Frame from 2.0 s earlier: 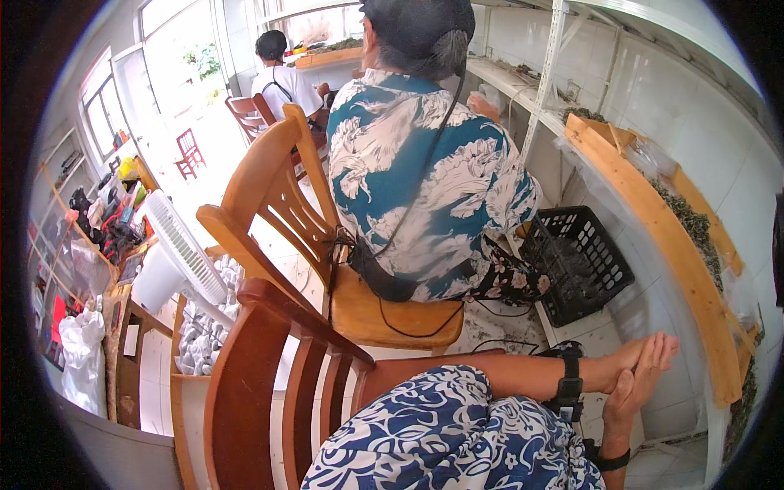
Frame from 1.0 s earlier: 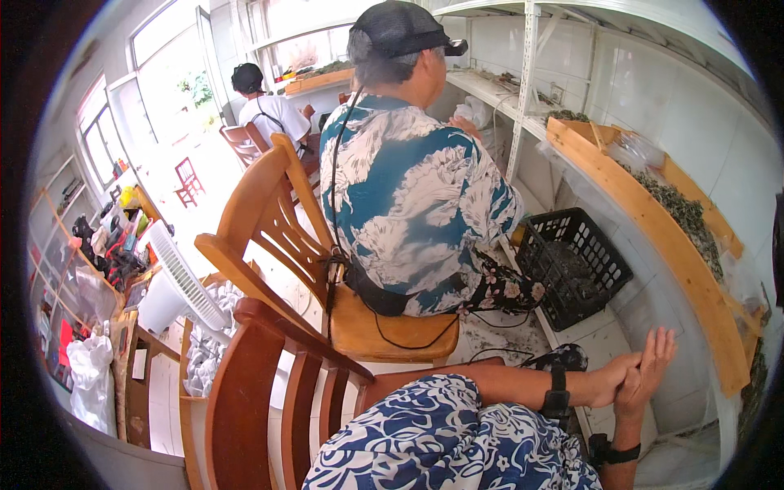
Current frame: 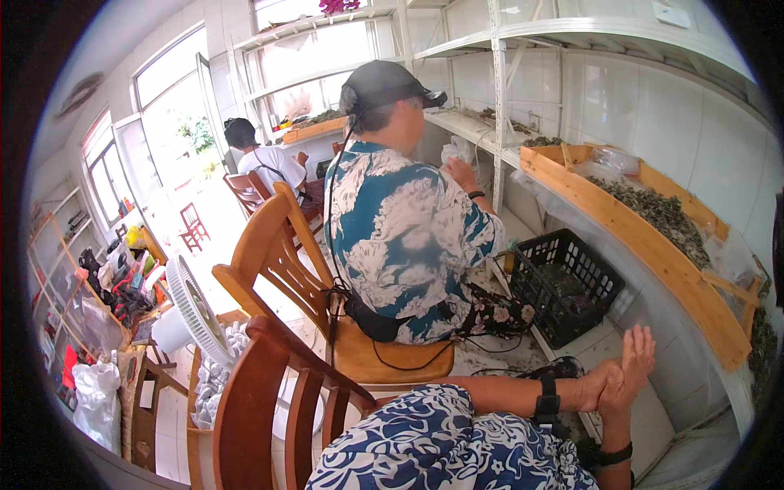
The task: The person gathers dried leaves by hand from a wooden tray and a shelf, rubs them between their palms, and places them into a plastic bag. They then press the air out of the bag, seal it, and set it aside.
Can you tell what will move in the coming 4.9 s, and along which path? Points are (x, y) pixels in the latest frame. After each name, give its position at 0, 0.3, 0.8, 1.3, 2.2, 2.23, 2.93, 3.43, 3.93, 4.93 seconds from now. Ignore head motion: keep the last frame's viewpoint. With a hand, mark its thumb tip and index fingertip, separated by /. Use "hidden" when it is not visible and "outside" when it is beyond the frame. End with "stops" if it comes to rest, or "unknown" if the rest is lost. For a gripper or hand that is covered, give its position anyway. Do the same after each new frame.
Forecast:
clump of dried leaves: hidden hidden hidden hidden (673, 446) (683, 447) (756, 370) hidden hidden hidden
left hand: (624, 375)/(645, 370) (629, 347)/(646, 352) (618, 369)/(629, 373) (612, 393)/(630, 372) (621, 406)/(623, 426) (619, 404)/(621, 423) (606, 386)/(610, 398) (636, 353)/(649, 366) (634, 369)/(634, 378) (588, 392)/(591, 396)
right hand: (616, 363)/(630, 327) (615, 370)/(631, 339) (607, 377)/(626, 349) (588, 378)/(612, 352) (675, 447)/(681, 441) (685, 446)/(692, 441) unknown

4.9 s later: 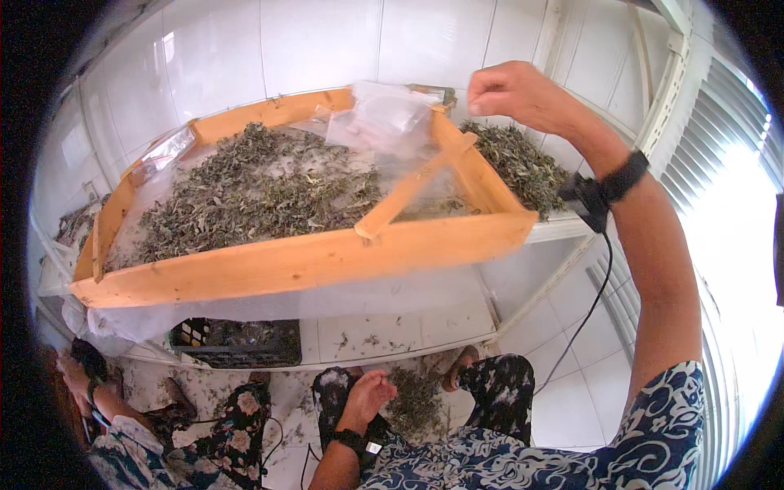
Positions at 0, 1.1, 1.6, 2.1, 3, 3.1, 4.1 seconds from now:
small clear plastic zip bag: hidden (402, 115) (465, 232) (518, 353) (460, 378) (460, 380) (425, 379)
left hand: (377, 373)/(382, 370) (388, 379)/(389, 390) (360, 393)/(367, 393) (374, 393)/(383, 385) (435, 402)/(435, 388) (447, 400)/(445, 386) (422, 391)/(424, 375)
right hand: (477, 108)/(479, 105) (438, 102)/(446, 103) unknown

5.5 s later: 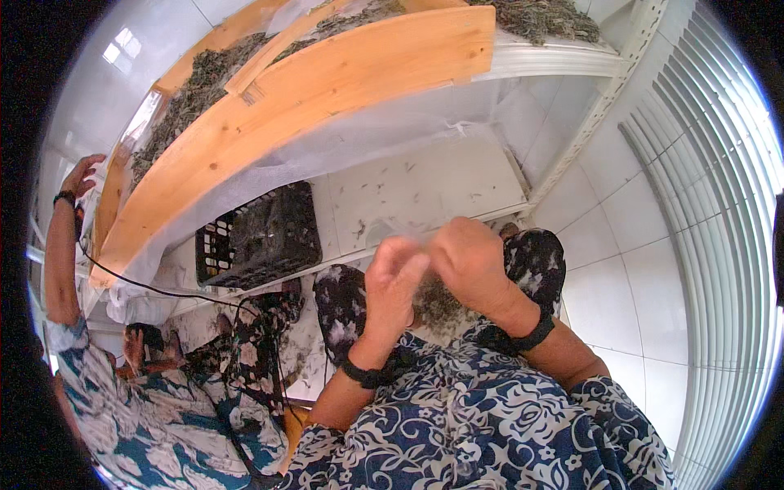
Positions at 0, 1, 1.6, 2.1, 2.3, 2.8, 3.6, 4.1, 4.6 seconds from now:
small clear plastic zip bag: (414, 241) (370, 243) (385, 254) (377, 182) (397, 183) (377, 211) (401, 242) (392, 240) (383, 238)
left hand: (417, 250)/(419, 250) (369, 247)/(372, 249) (371, 244)/(341, 204) (331, 193)/(340, 193) (331, 221)/(337, 216) (381, 225)/(382, 213) (376, 225)/(381, 224) (384, 235)/(386, 232) (375, 233)/(381, 232)
right hand: (431, 245)/(443, 243) (391, 274)/(388, 257) (403, 247)/(405, 243) (426, 168)/(434, 169) (442, 186)/(446, 184) (404, 221)/(406, 215) (411, 217)/(414, 218) (404, 220)/(414, 213) (391, 244)/(402, 228)

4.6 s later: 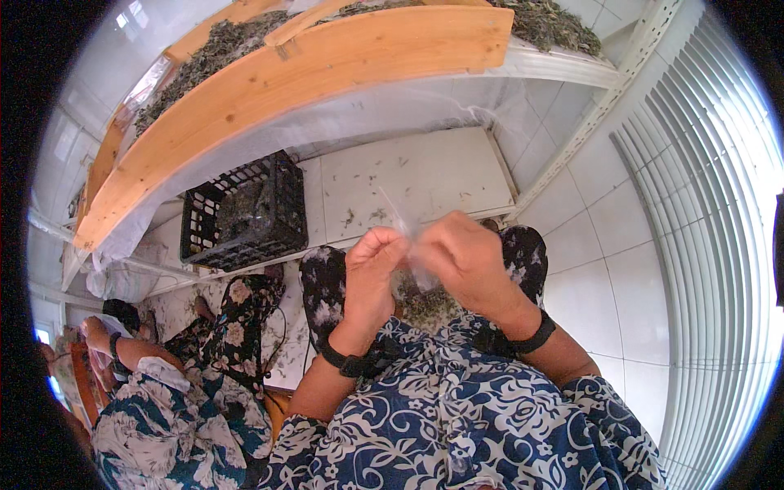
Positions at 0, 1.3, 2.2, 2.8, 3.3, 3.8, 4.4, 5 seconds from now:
small clear plastic zip bag: (408, 245) (408, 249) (416, 250) (424, 262) (421, 254) (426, 259) (424, 267) (428, 260)
left hand: (399, 239)/(404, 238) (405, 245)/(409, 247) (408, 246)/(410, 244) (414, 243)/(364, 194) (417, 241)/(420, 241) (424, 244)/(424, 245) (426, 246)/(420, 236) (419, 244)/(420, 243)
right hand: (418, 252)/(429, 238) (423, 254)/(429, 252) (431, 255)/(431, 253) (434, 254)/(432, 254) (443, 237)/(441, 237) (438, 244)/(442, 242) (431, 247)/(429, 251) (434, 237)/(435, 242)

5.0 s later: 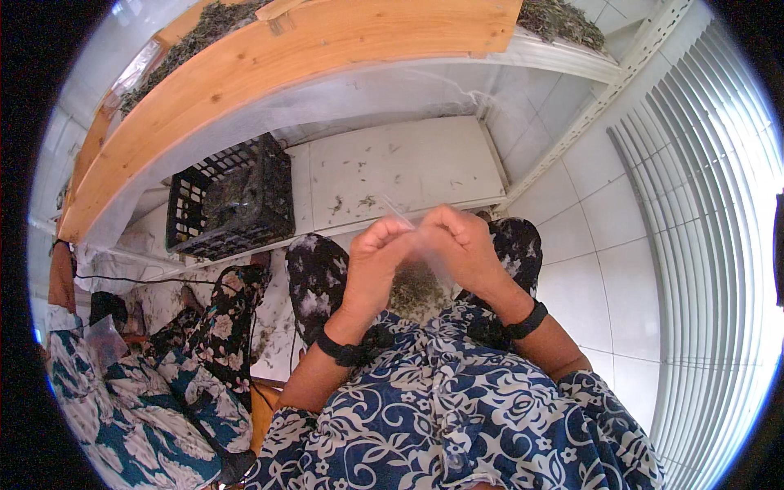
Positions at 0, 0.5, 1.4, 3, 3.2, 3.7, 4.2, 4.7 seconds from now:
small clear plastic zip bag: (421, 251) (423, 254) (427, 261) (427, 261) (431, 263) (395, 226) (388, 217) (394, 215)
left hand: (412, 234)/(413, 233) (408, 232)/(409, 235) (412, 243)/(416, 244) (414, 245)/(419, 247) (414, 244)/(418, 247) (401, 234)/(403, 238) (405, 236)/(409, 237) (410, 239)/(415, 236)
right hand: (428, 227)/(429, 232) (427, 235)/(429, 239) (429, 232)/(430, 237) (428, 226)/(429, 236) (427, 228)/(426, 237) (418, 248)/(425, 238) (429, 239)/(429, 244) (426, 243)/(427, 247)

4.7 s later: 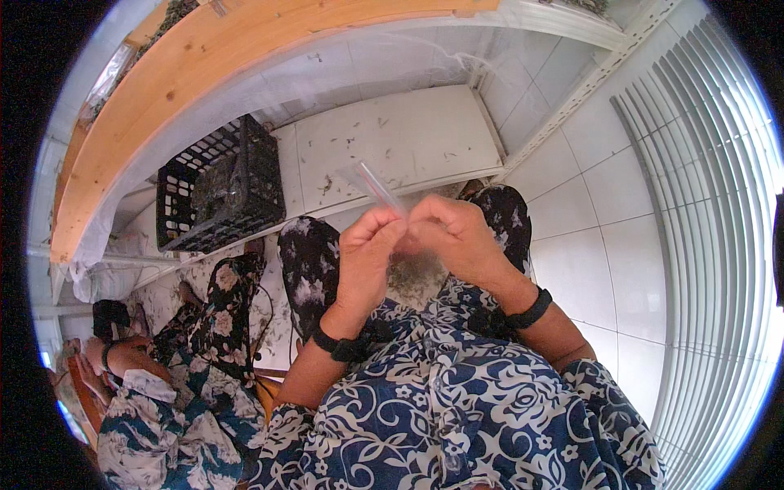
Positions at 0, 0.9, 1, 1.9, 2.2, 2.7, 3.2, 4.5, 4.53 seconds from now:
small clear plastic zip bag: (381, 196) (393, 220) (388, 209) (410, 224) (390, 227) (395, 225) (397, 226) (416, 226) (419, 224)
left hand: (399, 220)/(405, 217) (396, 217)/(399, 224) (401, 219)/(404, 227) (404, 216)/(393, 214) (368, 212)/(353, 188) (367, 210)/(370, 195) (369, 215)/(378, 203) (385, 233)/(383, 220) (386, 232)/(383, 219)
right hand: (417, 224)/(419, 228) (427, 212)/(424, 217) (417, 215)/(415, 218) (421, 209)/(429, 206) (417, 227)/(421, 223) (425, 214)/(430, 212) (426, 222)/(427, 216) (451, 228)/(452, 221) (455, 227)/(456, 220)

